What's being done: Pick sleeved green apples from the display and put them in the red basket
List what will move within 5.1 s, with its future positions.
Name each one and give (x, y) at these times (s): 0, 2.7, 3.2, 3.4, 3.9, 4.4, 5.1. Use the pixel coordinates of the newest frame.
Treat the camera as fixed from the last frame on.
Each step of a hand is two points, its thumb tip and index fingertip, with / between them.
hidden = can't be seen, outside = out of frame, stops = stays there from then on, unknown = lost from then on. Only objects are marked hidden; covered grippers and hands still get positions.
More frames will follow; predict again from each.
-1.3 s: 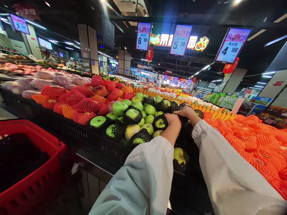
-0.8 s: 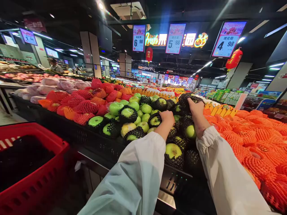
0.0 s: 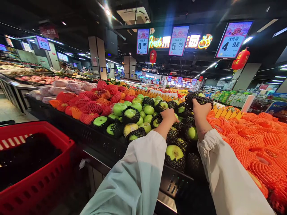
black foam net sleeve: (197, 100) (194, 104) (189, 108) (190, 107) (201, 106) (202, 106) (199, 107)
green apple: hidden (177, 101) (185, 100) (189, 103) (200, 106) (201, 107) (199, 108)
left hand: (178, 123)/(173, 115) (171, 93)/(183, 101) (184, 98)/(188, 101) (185, 100)/(189, 103) (189, 109)/(188, 109) (198, 115)/(191, 111) (187, 113)/(185, 111)
right hand: (193, 100)/(202, 102) (189, 106)/(193, 105) (184, 112)/(185, 106) (185, 111)/(186, 107) (197, 104)/(199, 105) (197, 105)/(200, 105) (194, 104)/(199, 106)

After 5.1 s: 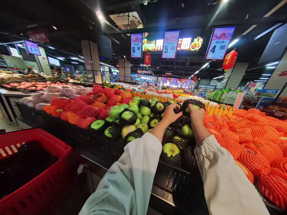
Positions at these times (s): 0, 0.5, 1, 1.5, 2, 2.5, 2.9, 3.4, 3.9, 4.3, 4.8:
black foam net sleeve: (192, 106) (194, 105) (191, 107) (186, 108) (177, 103) (175, 102) (179, 106) (179, 105) (166, 108) (168, 108) (169, 109)
green apple: (192, 107) (195, 107) (193, 108) (185, 108) (177, 103) (178, 103) (182, 106) (183, 107) (192, 107) (180, 114) hidden
left hand: (182, 112)/(180, 111) (187, 114)/(182, 110) (184, 115)/(184, 102) (183, 119)/(184, 100) (182, 110)/(171, 100) (184, 112)/(174, 99) (186, 115)/(177, 99) (184, 117)/(180, 99) (161, 106)/(157, 99) (168, 107)/(168, 103) (162, 103)/(162, 101)
right hand: (188, 104)/(192, 105) (191, 103)/(194, 105) (185, 105)/(190, 108) (177, 111)/(184, 109) (187, 102)/(187, 101) (183, 102)/(182, 98) (189, 99)/(184, 103) (174, 109)/(183, 100) (185, 110)/(198, 103) (178, 119)/(180, 112) (179, 106)/(180, 102)

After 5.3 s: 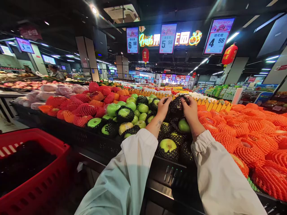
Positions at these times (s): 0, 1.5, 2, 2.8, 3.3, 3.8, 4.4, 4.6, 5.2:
black foam net sleeve: (177, 106) (192, 96) (187, 99) (180, 98) (177, 103) (178, 104) (179, 102) (176, 101) (179, 100)
green apple: hidden hidden (143, 108) (162, 95) (168, 97) (174, 101) (178, 99) (174, 99) (169, 99)
left hand: (172, 98)/(172, 99) (153, 103)/(153, 102) (148, 111)/(143, 107) (159, 90)/(163, 96) (167, 94)/(169, 97) (171, 99)/(170, 102) (165, 99)/(163, 100) (164, 99)/(162, 101) (172, 101)/(171, 103)
right hand: (181, 99)/(181, 101) (190, 100)/(194, 96) (185, 100)/(189, 97) (173, 105)/(179, 101) (173, 109)/(172, 105) (171, 107)/(173, 99) (173, 104)/(179, 100) (171, 107)/(176, 100) (170, 109)/(175, 100)

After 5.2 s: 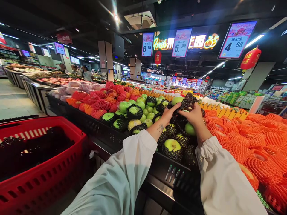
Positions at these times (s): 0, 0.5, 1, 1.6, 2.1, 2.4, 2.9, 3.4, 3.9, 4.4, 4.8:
black foam net sleeve: (187, 103) (182, 102) (184, 105) (183, 105) (176, 94) (153, 101) (153, 104) (142, 93) (141, 104) (165, 95) (179, 106)
green apple: (178, 101) (174, 101) (179, 103) (179, 105) (172, 94) (152, 100) (152, 105) (146, 103) (141, 102) (169, 95) (182, 105)
left hand: (181, 103)/(179, 105) (177, 102)/(176, 104) (183, 105)/(182, 105) (174, 98)/(176, 103) (177, 97)/(171, 94) (155, 107)/(152, 95) (156, 113)/(150, 103) (146, 97)/(140, 95) (145, 107)/(140, 100) (174, 97)/(167, 93) (187, 111)/(181, 101)
right hand: (178, 111)/(184, 103) (188, 101)/(190, 98) (184, 102)/(184, 100) (178, 113)/(184, 98) (176, 113)/(186, 91) (175, 111)/(189, 89) (176, 111)/(189, 90) (176, 111)/(188, 90) (176, 110)/(186, 91) (177, 111)/(186, 91) (182, 114)/(182, 98)

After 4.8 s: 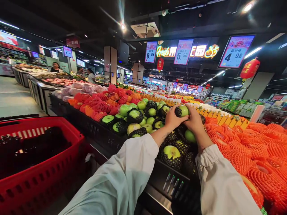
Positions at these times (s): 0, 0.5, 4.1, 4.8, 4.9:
black foam net sleeve: (179, 112) (171, 114) (187, 113) (189, 111) (189, 111)
green apple: (183, 111) (195, 108) (184, 111) (191, 108) (191, 108)
left hand: (187, 117)/(182, 106) (164, 104)/(175, 106) (175, 104)/(182, 107) (181, 110)/(177, 110) (179, 111)/(175, 111)
right hand: (182, 119)/(183, 104) (187, 108)/(194, 106) (178, 113)/(187, 103) (194, 104)/(193, 107) (193, 105)/(192, 107)

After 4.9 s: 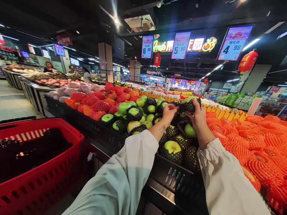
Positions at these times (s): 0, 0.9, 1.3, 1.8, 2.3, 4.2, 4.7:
black foam net sleeve: (188, 106) (185, 109) (185, 105) (152, 98) (152, 104) hidden hidden
green apple: (191, 103) (181, 109) (181, 104) (150, 97) (152, 107) hidden hidden
left hand: (179, 107)/(174, 107) (191, 117)/(177, 99) (192, 112)/(179, 98) (153, 106)/(153, 92) (166, 136)/(181, 127) unknown
right hand: (192, 99)/(191, 102) (179, 108)/(183, 106) (193, 100)/(196, 96) (192, 100)/(194, 98) (191, 100)/(193, 99) unknown

